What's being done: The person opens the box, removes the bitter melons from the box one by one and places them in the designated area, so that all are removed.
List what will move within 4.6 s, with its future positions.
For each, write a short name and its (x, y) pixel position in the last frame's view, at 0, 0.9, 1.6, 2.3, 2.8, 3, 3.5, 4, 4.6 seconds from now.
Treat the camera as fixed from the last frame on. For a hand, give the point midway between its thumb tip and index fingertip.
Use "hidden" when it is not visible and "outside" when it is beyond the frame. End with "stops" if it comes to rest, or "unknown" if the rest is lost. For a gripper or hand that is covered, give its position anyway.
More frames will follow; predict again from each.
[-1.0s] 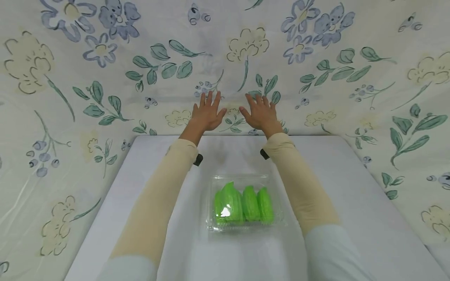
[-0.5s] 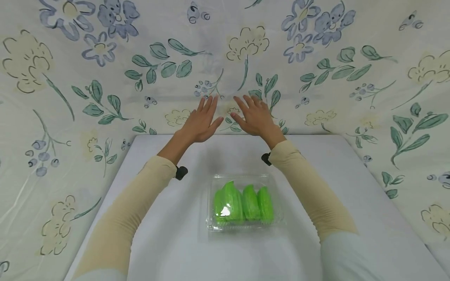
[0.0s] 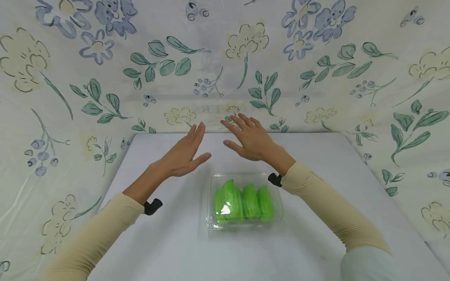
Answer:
left hand: (202, 140) (205, 208) (206, 210) unknown
right hand: (219, 132) (204, 204) (209, 219) stops

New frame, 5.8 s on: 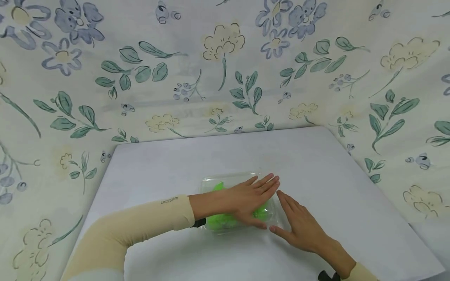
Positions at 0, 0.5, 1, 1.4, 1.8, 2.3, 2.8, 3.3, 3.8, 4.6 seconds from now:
left hand: (269, 206) (276, 209) (275, 208) (273, 208) (273, 208) (274, 205) (273, 203) (235, 193) (198, 208) (196, 208)
right hand: (270, 210) (269, 212) (268, 213) (266, 213) (265, 215) (267, 212) (267, 209) (265, 207) (264, 207) (267, 199)

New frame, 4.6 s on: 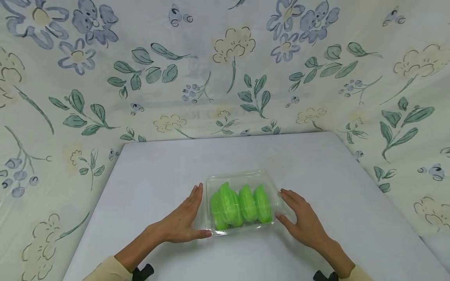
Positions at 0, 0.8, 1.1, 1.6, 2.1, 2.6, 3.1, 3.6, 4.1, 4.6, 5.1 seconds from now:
clear plastic clamshell box: (241, 201) (241, 200) (241, 196) (240, 194) stops
right hand: (273, 203) (273, 177) (270, 169) (267, 157) (262, 151) (257, 153) (257, 157) (256, 160) (260, 160) (260, 158) (253, 177)

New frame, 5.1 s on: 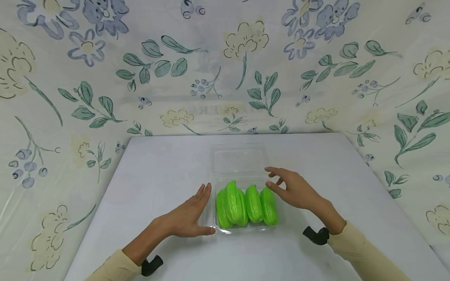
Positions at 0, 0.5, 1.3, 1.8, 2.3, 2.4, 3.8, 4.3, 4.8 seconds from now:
green bitter melon: (254, 204) (254, 204) (253, 202) (254, 202) (258, 199) (260, 199) (287, 190) (296, 191) (295, 197)
right hand: (261, 178) (249, 195) (241, 207) (245, 206) (250, 202) (252, 201) (279, 192) (287, 192) (288, 198)

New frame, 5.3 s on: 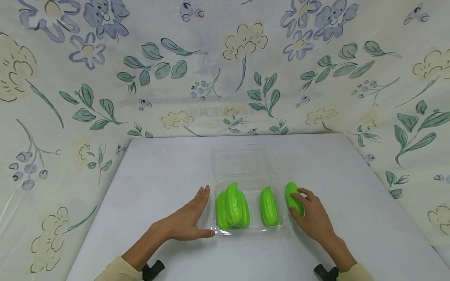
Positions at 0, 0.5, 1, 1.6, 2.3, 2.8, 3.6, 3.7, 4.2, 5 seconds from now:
green bitter melon: (235, 204) (235, 204) (235, 204) (235, 204) (235, 204) (234, 204) (235, 204) (236, 203) (248, 196) (279, 185)
right hand: (287, 203) (287, 200) (286, 196) (261, 190) (232, 195) (224, 202) (228, 201) (230, 200) (242, 193) (274, 183)

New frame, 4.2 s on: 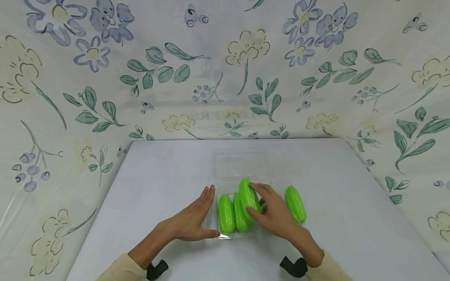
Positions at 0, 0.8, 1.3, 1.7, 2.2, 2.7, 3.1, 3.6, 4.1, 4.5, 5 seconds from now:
green bitter melon: (250, 199) (281, 189) (298, 189) (307, 191) (310, 196) (312, 197) (312, 200) stops
right hand: (243, 196) (276, 187) (293, 186) (304, 188) (307, 193) (309, 195) (309, 200) (309, 198) (310, 190) (305, 183) (287, 187)

